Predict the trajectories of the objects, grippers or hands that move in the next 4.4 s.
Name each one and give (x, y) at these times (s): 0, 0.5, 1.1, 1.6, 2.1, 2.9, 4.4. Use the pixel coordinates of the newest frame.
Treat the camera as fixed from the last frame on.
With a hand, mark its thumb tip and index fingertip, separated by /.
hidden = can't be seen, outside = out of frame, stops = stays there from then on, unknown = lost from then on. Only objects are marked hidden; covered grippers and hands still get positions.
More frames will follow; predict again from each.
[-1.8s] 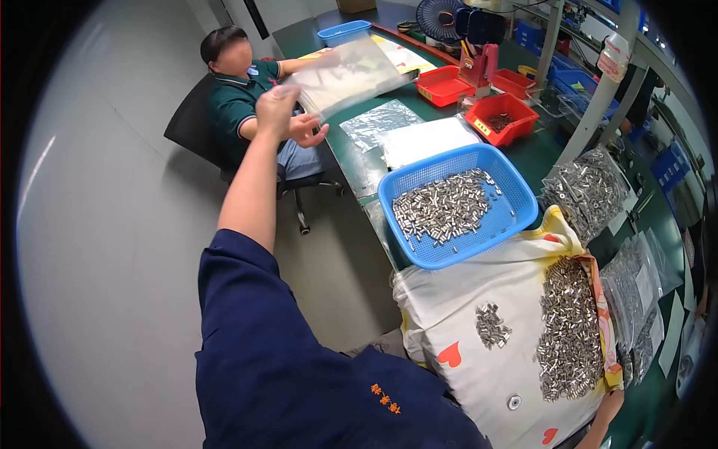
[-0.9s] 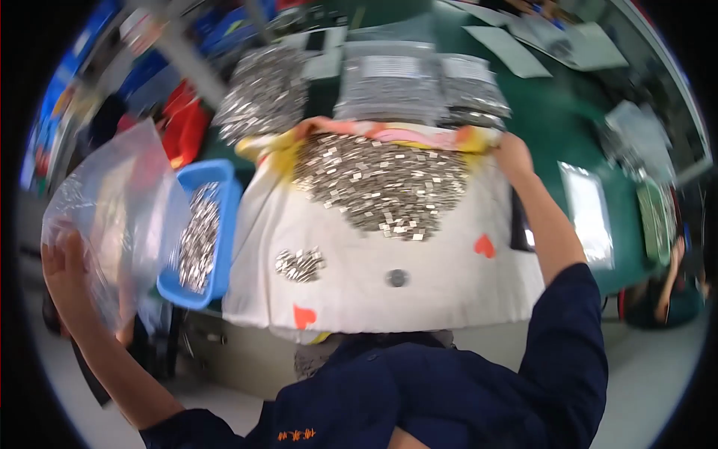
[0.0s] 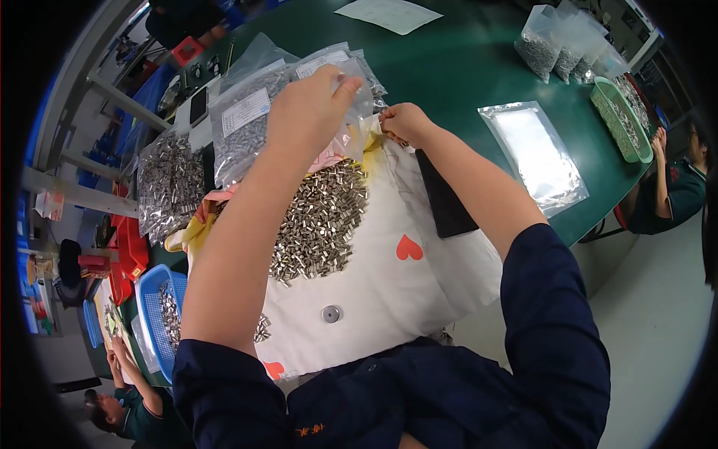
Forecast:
clear plastic bag: (350, 118) (381, 118) (402, 142) (387, 151) (379, 146) (351, 137) (335, 159)
small bunch of metal sleeves: (388, 127) (441, 128) hidden hidden hidden hidden hidden
left hand: (361, 83)/(334, 80) (378, 111)/(383, 96) (399, 142)/(408, 122) (386, 119)/(396, 107) (363, 117)/(374, 104) (311, 104)/(323, 91) (306, 125)/(314, 110)
right hand: (381, 125)/(381, 129) (434, 117)/(432, 118) (415, 149)/(395, 137) (418, 163)/(405, 160) (409, 166)/(402, 176) (386, 87)/(367, 84) (405, 136)/(398, 133)

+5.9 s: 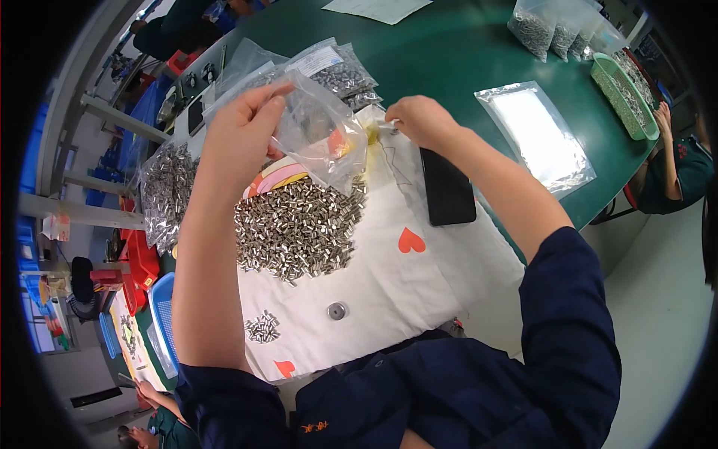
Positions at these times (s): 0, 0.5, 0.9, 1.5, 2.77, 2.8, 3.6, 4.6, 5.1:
clear plastic bag: (319, 135) (321, 141) (314, 144) (337, 134) (385, 105) stops
handful of small metal sleeves: (263, 328) (263, 328) (263, 328) (263, 328) (263, 328) (263, 328) (256, 321) (282, 354) (282, 354)
left hand: (280, 100)/(293, 90) (276, 111)/(289, 99) (268, 115)/(281, 103) (292, 94)/(305, 82) (245, 329)/(237, 314) (249, 327)/(241, 314) (273, 392)/(276, 381) (309, 345)/(321, 338) (312, 345)/(328, 340)
right hand: (397, 121)/(392, 121) (394, 133)/(386, 130) (394, 119)/(388, 117) (344, 118)/(333, 98) (377, 230)/(368, 203) (362, 263)/(348, 242) (266, 319)/(247, 298) (286, 350)/(278, 346) (298, 344)/(286, 337)

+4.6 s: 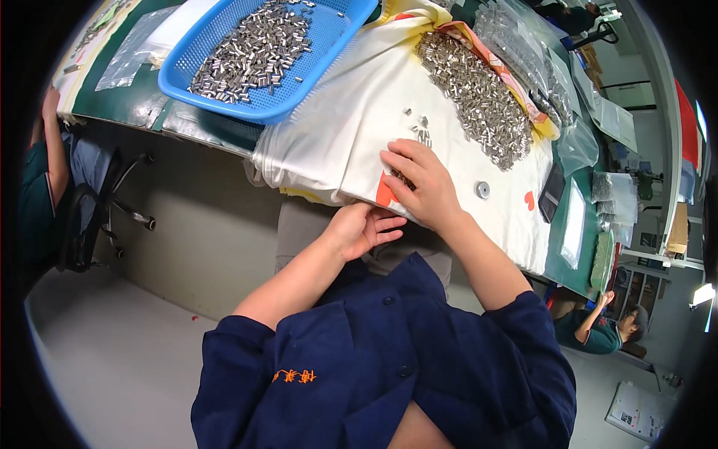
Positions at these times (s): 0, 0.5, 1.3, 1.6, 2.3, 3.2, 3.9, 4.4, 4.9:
handful of small metal sleeves: (408, 174) (416, 174) (411, 183) hidden hidden (392, 230) (391, 226) (397, 231) (388, 226)
left hand: (376, 194)/(394, 199) (379, 197)/(400, 205) (387, 197)/(412, 210) (392, 196)/(419, 209) (391, 198)/(412, 204) (393, 207)/(414, 213) (393, 202)/(414, 208) (397, 206)/(418, 208) (394, 205)/(414, 212)
right hand: (392, 175)/(391, 162) (433, 182)/(435, 165) (398, 175)/(398, 166) (402, 178)/(401, 168) (394, 229)/(392, 218) (435, 155)/(433, 140) (405, 149)/(407, 139) (406, 209)/(408, 201) (406, 249)/(399, 240)

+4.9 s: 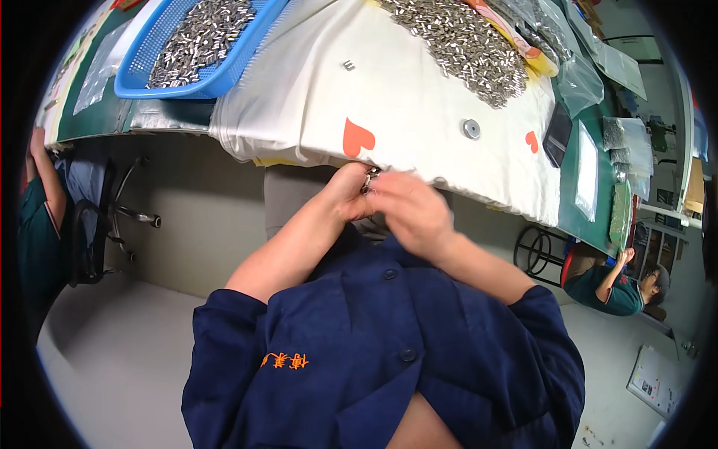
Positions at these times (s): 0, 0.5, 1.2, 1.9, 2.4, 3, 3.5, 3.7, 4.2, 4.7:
round metal ring gauge: (472, 129) (472, 129) (472, 129) (472, 129) (431, 117) (364, 78) (376, 55) (396, 31) (393, 59) (395, 64)
handful of small metal sleeves: (370, 181) (374, 188) (288, 193) hidden hidden hidden hidden hidden hidden hidden
left hand: (376, 159)/(399, 163) (372, 162)/(396, 164) (285, 160)/(297, 163) outside (445, 101)/(450, 107) (364, 69)/(376, 59) (374, 49)/(388, 32) (394, 23)/(409, 11) (395, 55)/(406, 35) (399, 62)/(410, 46)
right hand: (387, 203)/(375, 193) (367, 108)/(357, 96) (430, 188)/(424, 177) (493, 144)/(494, 128) (452, 123)/(463, 90) (443, 75)/(461, 42) (414, 63)/(415, 32) (457, 23)/(468, 1) (432, 78)/(430, 76) (431, 69)/(430, 64)

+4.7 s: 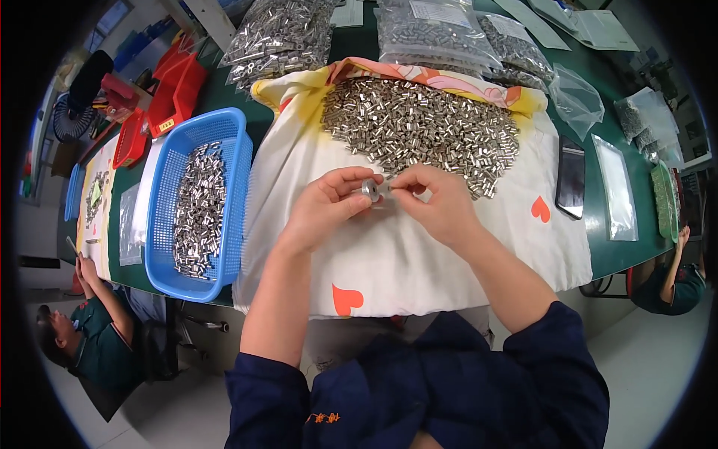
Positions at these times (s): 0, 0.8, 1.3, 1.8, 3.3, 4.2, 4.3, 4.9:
small metal sleeve: (386, 189) (383, 198) (386, 177) (378, 198) (369, 238) stops
left hand: (366, 200)/(373, 172) (373, 210)/(379, 185) (370, 216)/(376, 187) (367, 213)/(373, 183) (371, 209)/(375, 183) (373, 210)/(375, 186) stops
right hand: (400, 194)/(397, 189) (390, 200)/(390, 196) (400, 184)/(396, 178) (390, 204)/(389, 199) (394, 198)/(391, 194) (391, 202)/(388, 198) stops

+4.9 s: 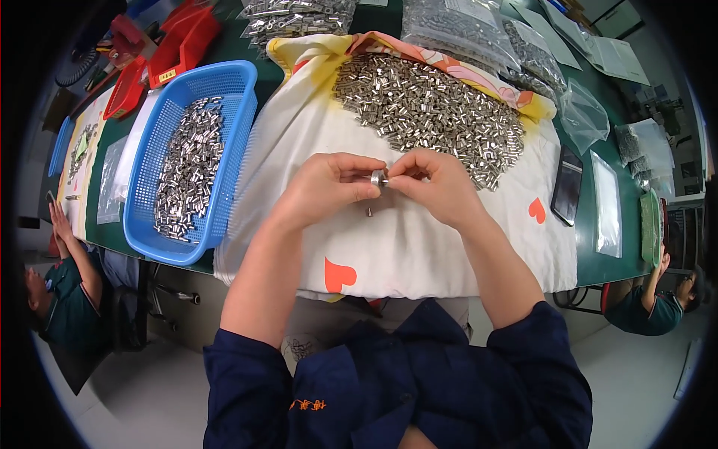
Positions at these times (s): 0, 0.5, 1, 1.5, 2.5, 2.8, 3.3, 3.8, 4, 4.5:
round metal ring gauge: (378, 177) (375, 172) (377, 169) (365, 171) (358, 174) (363, 174) (370, 187) (377, 181) stops
left hand: (376, 189)/(381, 166) (371, 184)/(375, 162) (372, 180)/(376, 160) (363, 180)/(371, 158) (357, 183)/(364, 161) (361, 185)/(367, 163) (371, 197)/(379, 176) (376, 193)/(384, 169) stops
right hand: (396, 182)/(394, 178) (389, 179)/(386, 174) (386, 175)/(384, 169) (376, 173)/(386, 171) (592, 115)/(592, 113) (581, 111)/(583, 114) (457, 160)/(454, 146) (428, 174)/(426, 171) (424, 175)/(420, 169) (411, 171)/(410, 167)

